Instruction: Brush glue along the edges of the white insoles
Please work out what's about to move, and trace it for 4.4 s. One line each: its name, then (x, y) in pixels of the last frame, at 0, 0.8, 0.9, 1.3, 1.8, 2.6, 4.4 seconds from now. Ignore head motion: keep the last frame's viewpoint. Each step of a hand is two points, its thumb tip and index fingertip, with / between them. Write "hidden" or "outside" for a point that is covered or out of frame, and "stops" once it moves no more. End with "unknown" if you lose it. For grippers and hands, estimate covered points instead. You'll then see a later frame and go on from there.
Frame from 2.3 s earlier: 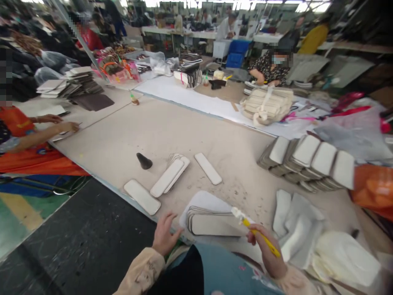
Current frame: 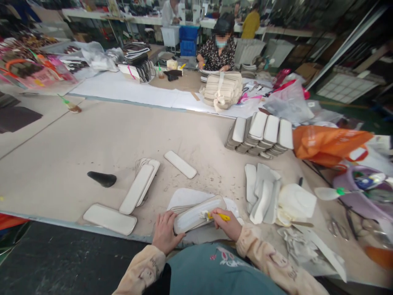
yellow-handled glue brush: (216, 216) (259, 211) (271, 214) (284, 232) (296, 245) (232, 197) (207, 212)
white oblong insole piece: hidden (234, 231) (234, 231) (232, 233) (245, 251) (209, 221) (202, 212)
left hand: (182, 234)/(177, 215) (181, 232)/(176, 214) (185, 233)/(179, 216) (208, 243)/(208, 235) (217, 253)/(218, 246) (184, 223)/(178, 225) (180, 216)/(175, 215)
right hand: (213, 214)/(213, 221) (256, 211)/(251, 209) (268, 215)/(263, 210) (281, 236)/(278, 227) (287, 249)/(285, 240) (226, 205)/(227, 200) (209, 216)/(206, 216)

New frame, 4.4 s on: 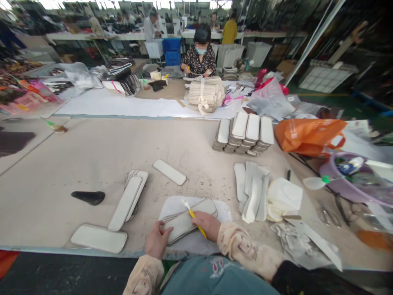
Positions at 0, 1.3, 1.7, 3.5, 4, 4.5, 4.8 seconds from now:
yellow-handled glue brush: (195, 219) (213, 198) stops
left hand: (169, 226)/(165, 226) (165, 235)/(162, 230) (165, 235)/(162, 227) (151, 219)/(157, 224) (164, 224)/(159, 227) (166, 234)/(162, 235) (155, 234)/(154, 237)
right hand: (197, 223)/(194, 223) (210, 204)/(210, 200) (210, 204)/(210, 200) (211, 205)/(209, 202) (211, 205)/(210, 201) (210, 207)/(210, 201) (208, 207)/(212, 200)

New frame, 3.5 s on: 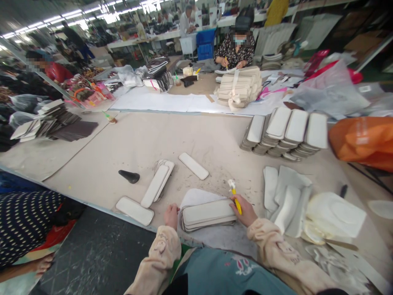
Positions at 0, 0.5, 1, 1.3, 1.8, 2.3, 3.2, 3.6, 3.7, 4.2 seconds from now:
yellow-handled glue brush: (236, 198) (237, 197) (238, 199) (240, 199) (238, 209) (254, 219) (266, 231) (269, 228) (274, 231) (267, 234)
white oblong insole piece: (208, 212) (209, 213) (209, 214) (205, 214) (195, 220) (203, 229) (210, 249) (218, 248) (220, 250) (213, 255)
left hand: (174, 204)/(179, 210) (185, 211)/(181, 213) (187, 221)/(183, 220) (178, 217)/(177, 220) (173, 213)/(170, 208) (172, 220)/(173, 212) (188, 234)/(184, 222) (192, 235)/(191, 225) (196, 238)/(193, 226) (194, 242)/(191, 230)
right hand: (233, 204)/(232, 201) (233, 204)/(233, 200) (232, 206)/(233, 200) (230, 205)/(235, 199) (226, 218)/(233, 208) (239, 228)/(247, 216) (254, 243)/(262, 231) (257, 241)/(263, 225) (257, 243)/(264, 228) (257, 249)/(262, 237)

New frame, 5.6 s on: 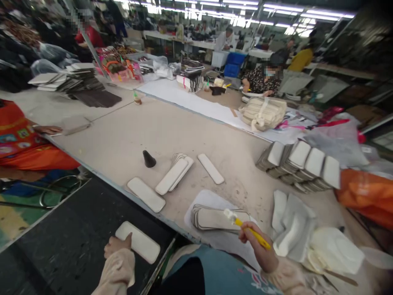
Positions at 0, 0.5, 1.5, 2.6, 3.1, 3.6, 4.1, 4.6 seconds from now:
yellow-handled glue brush: (247, 229) (226, 221) (260, 222) (262, 226) (282, 240) outside outside outside
white oblong insole piece: hidden hidden (295, 232) (295, 232) (295, 232) (300, 236) (298, 231) (327, 249)
left hand: (133, 226)/(125, 227) (207, 233)/(207, 206) (204, 229)/(204, 204) (203, 228)/(204, 205) (206, 228)/(207, 207) (292, 255)/(288, 250) (293, 251)/(291, 251) (322, 257)/(314, 259)
right hand: (246, 228)/(243, 231) (225, 218)/(224, 226) (257, 219)/(253, 224) (258, 222)/(254, 226) (278, 243)/(274, 237) outside/(350, 294) outside outside

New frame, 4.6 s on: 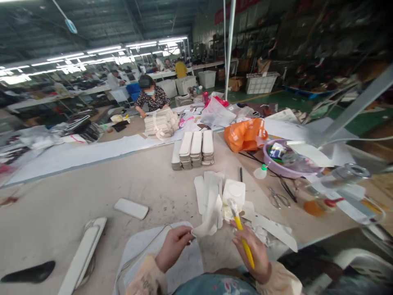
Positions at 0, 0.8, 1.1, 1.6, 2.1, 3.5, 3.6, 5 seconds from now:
yellow-handled glue brush: (242, 234) (168, 243) (157, 246) (164, 227) (169, 226) (172, 226) (172, 226) (142, 268)
white oblong insole piece: (209, 215) (149, 294) (136, 290) (149, 258) (151, 258) (150, 258) (151, 258) (148, 259)
left hand: (194, 233)/(196, 237) outside outside (120, 282)/(122, 274) (123, 281)/(125, 274) (118, 290)/(120, 277) (119, 290)/(121, 277) (119, 286)/(122, 277)
right hand: (237, 240)/(234, 236) (163, 253)/(165, 254) (153, 262)/(155, 254) (163, 237)/(162, 232) (166, 236)/(165, 230) (168, 234)/(170, 229) (168, 234)/(170, 229) (142, 282)/(140, 280)

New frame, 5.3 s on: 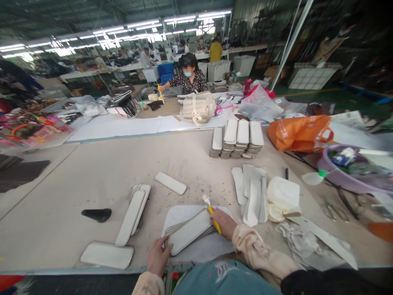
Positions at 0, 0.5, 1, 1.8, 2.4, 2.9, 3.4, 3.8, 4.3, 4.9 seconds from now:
yellow-handled glue brush: (212, 216) (216, 207) (215, 206) (213, 206) (211, 198) (208, 193) (218, 199) (216, 214) (187, 238) (198, 225)
white oblong insole piece: (191, 230) (192, 229) (193, 230) (184, 218) (186, 204) (186, 200) (171, 182) stops
left hand: (170, 244)/(169, 238) (170, 244)/(169, 237) (170, 246)/(170, 237) (155, 214)/(156, 212) (159, 193)/(164, 193) (178, 192)/(178, 191) (170, 175)/(166, 174) (181, 239)/(175, 215) (178, 258)/(170, 234) (177, 256)/(170, 235)
right hand: (212, 222)/(210, 222) (214, 213)/(212, 211) (214, 214)/(213, 211) (204, 216)/(212, 206) (203, 206)/(210, 199) (200, 199)/(207, 194) (213, 202)/(215, 202) (213, 215)/(213, 217) (184, 238)/(186, 244) (196, 224)/(197, 230)

